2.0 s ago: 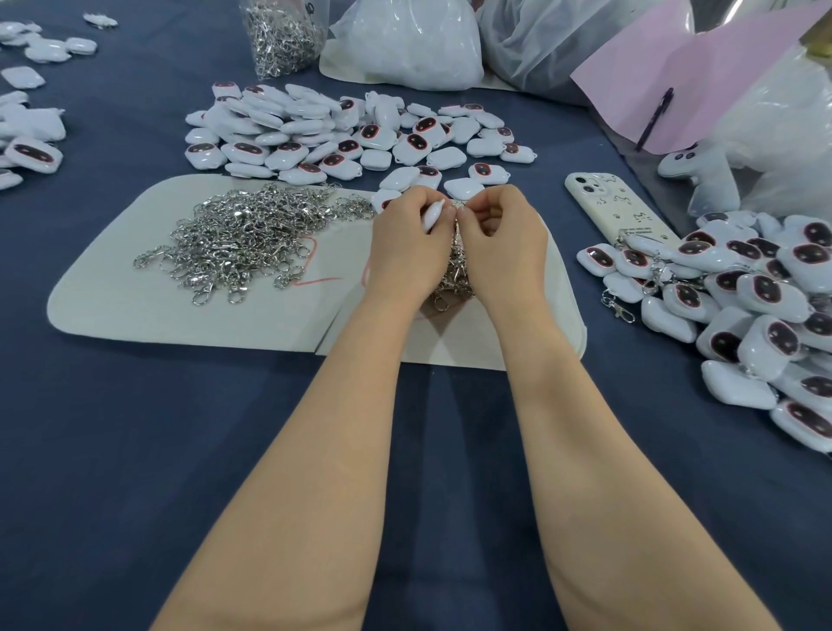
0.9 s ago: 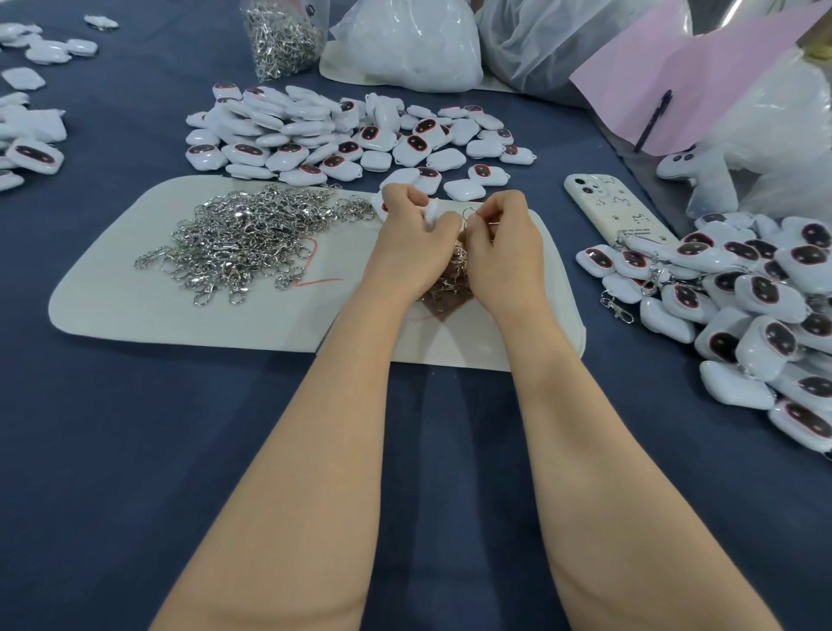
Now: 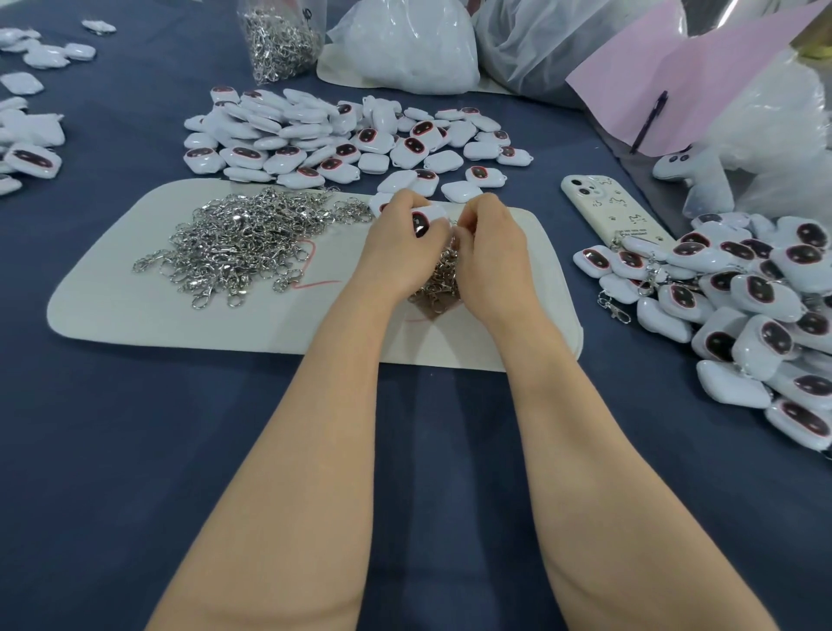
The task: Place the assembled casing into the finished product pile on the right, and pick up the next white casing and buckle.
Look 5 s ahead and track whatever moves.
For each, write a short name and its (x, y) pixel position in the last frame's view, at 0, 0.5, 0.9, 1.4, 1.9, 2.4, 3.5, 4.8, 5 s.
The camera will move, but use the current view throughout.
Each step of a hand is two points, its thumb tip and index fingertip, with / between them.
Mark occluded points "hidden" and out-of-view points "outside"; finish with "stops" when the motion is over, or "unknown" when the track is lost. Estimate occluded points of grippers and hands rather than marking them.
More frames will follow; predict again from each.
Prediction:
white casing with dark face: (428, 221) (428, 217) (434, 215) (427, 206) (429, 216) (435, 201) (409, 203) (410, 194) (414, 194)
silver metal buckle: (458, 217) (450, 204) (461, 215) (461, 214) (450, 212) (472, 233) (444, 219) stops
left hand: (445, 215)/(433, 205) (433, 209)/(430, 209) (438, 205)/(437, 203) (432, 193)/(429, 191) (426, 211)/(429, 212) (453, 201)/(439, 188) (421, 195)/(419, 196) (420, 182)/(419, 192) (424, 183)/(422, 190)
right hand: (466, 231)/(462, 227) (454, 206)/(449, 194) (478, 198)/(464, 201) (456, 214)/(446, 207) (458, 200)/(452, 204) (463, 223)/(450, 228) (456, 211)/(448, 218) stops

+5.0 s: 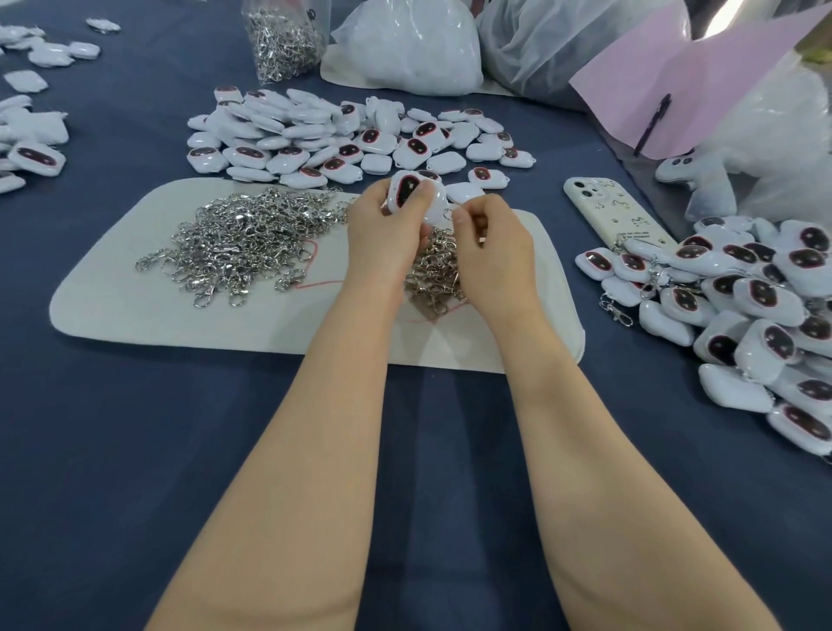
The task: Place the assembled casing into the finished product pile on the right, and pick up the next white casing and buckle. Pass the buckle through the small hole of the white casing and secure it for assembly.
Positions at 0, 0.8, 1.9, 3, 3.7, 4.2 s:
white casing with dark face: (417, 195) (718, 198) (759, 268) stops
white casing with dark face: (388, 207) (388, 207) hidden (414, 185) (417, 214) (424, 217)
silver metal buckle: hidden hidden hidden (463, 251) (479, 214) (463, 218)
left hand: (427, 184)/(426, 191) (702, 185)/(701, 186) (432, 147)/(435, 146) (426, 178)/(433, 180) (449, 199)/(459, 197) (454, 206)/(460, 210)
right hand: (462, 211)/(454, 216) (756, 193)/(756, 183) (447, 200)/(438, 182) (438, 261)/(448, 235) (485, 217)/(476, 211) (471, 228)/(459, 224)

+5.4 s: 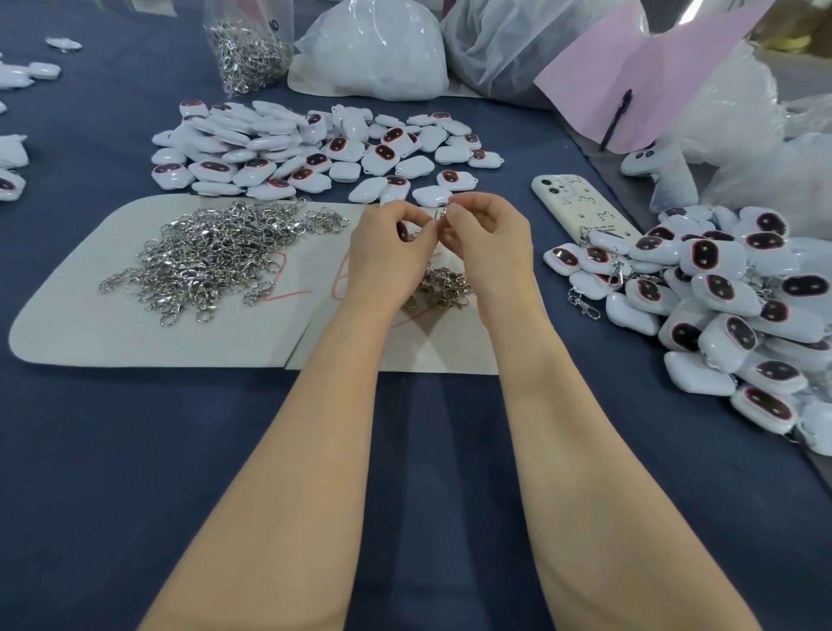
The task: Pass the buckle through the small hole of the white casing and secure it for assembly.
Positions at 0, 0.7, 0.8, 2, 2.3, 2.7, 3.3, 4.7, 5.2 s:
white casing with dark face: (408, 230) (402, 230) (407, 231) (399, 205) (397, 203) (399, 203) (399, 203) (401, 203) (406, 218)
left hand: (432, 219)/(435, 227) (427, 214)/(432, 221) (422, 218)/(427, 223) (422, 219)/(426, 223) (414, 218)/(419, 220) (422, 216)/(426, 217) (418, 219)/(423, 217) (426, 218)/(427, 220) (435, 223)/(438, 227)
right hand: (452, 215)/(450, 204) (453, 213)/(452, 202) (444, 222)/(440, 209) (438, 229)/(442, 225) (436, 232)/(437, 228) (444, 225)/(447, 223) (442, 225)/(443, 225) (441, 224)/(435, 213) (449, 216)/(452, 213)

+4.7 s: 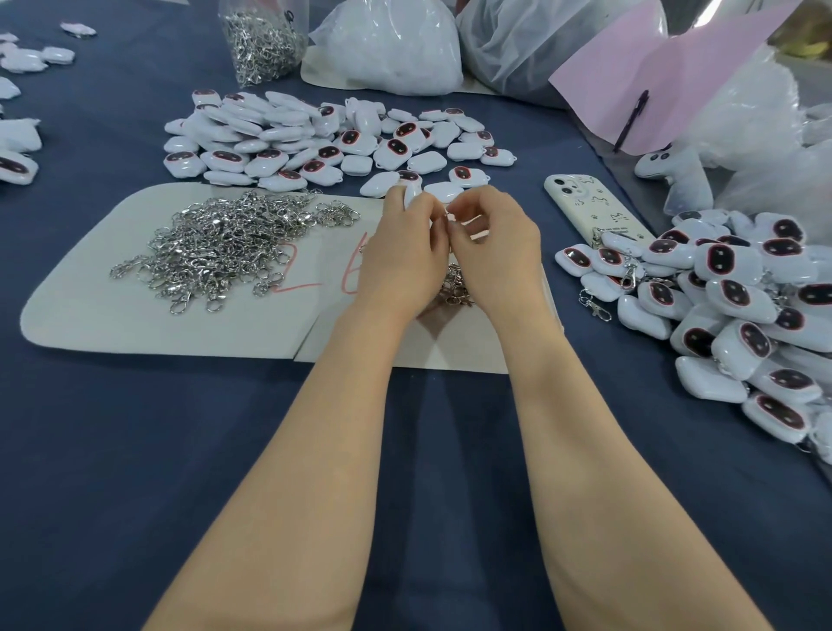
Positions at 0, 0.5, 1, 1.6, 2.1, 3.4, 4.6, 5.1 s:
white casing with dark face: (413, 198) (419, 214) (413, 205) (422, 225) (442, 226) (432, 221) stops
silver metal buckle: (450, 217) (455, 211) (446, 220) (458, 223) (468, 225) (452, 224) (449, 235) (450, 233)
left hand: (438, 214)/(439, 216) (447, 219)/(450, 223) (435, 213)/(439, 218) (442, 220)/(445, 221) (455, 225)/(447, 205) (428, 215)/(425, 212) (431, 213)/(429, 213) (430, 207)/(423, 216)
right hand: (454, 220)/(448, 209) (462, 212)/(466, 209) (453, 222)/(454, 213) (462, 225)/(459, 218) (478, 223)/(473, 215) (457, 212)/(452, 199) (462, 214)/(454, 207) (466, 205)/(458, 207)

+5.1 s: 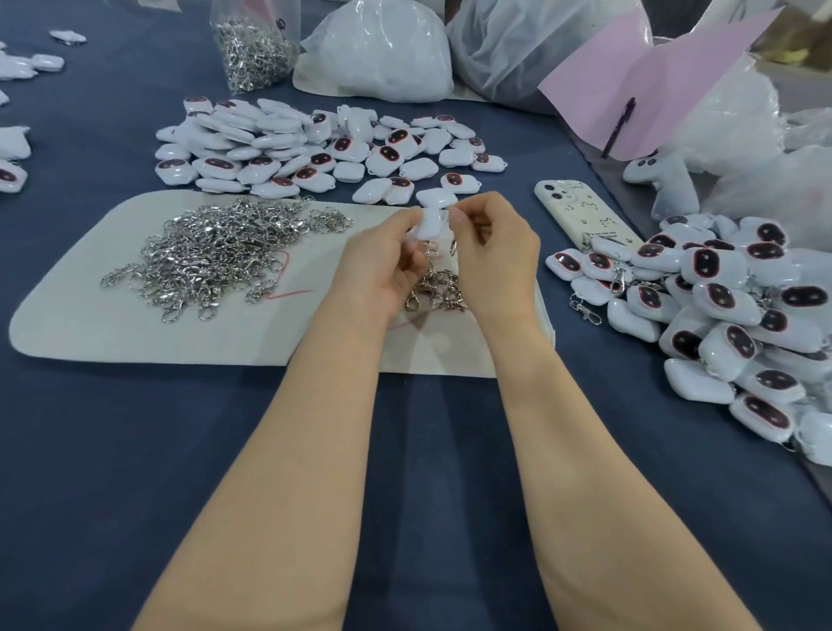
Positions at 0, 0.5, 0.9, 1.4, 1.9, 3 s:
white casing with dark face: (428, 224) (416, 215) (428, 215) (404, 204) (425, 205) (731, 248)
silver metal buckle: (442, 239) (442, 234) (449, 210) (438, 220) (456, 219) hidden
left hand: (422, 214)/(415, 222) (416, 201)/(416, 216) (417, 206)/(418, 218) (406, 191)/(410, 182) (428, 193)/(434, 186) (733, 229)/(702, 231)
right hand: (458, 211)/(450, 214) (449, 224)/(446, 217) (458, 207)/(451, 203) (448, 216)/(441, 223) (469, 215)/(459, 214) (766, 248)/(771, 226)

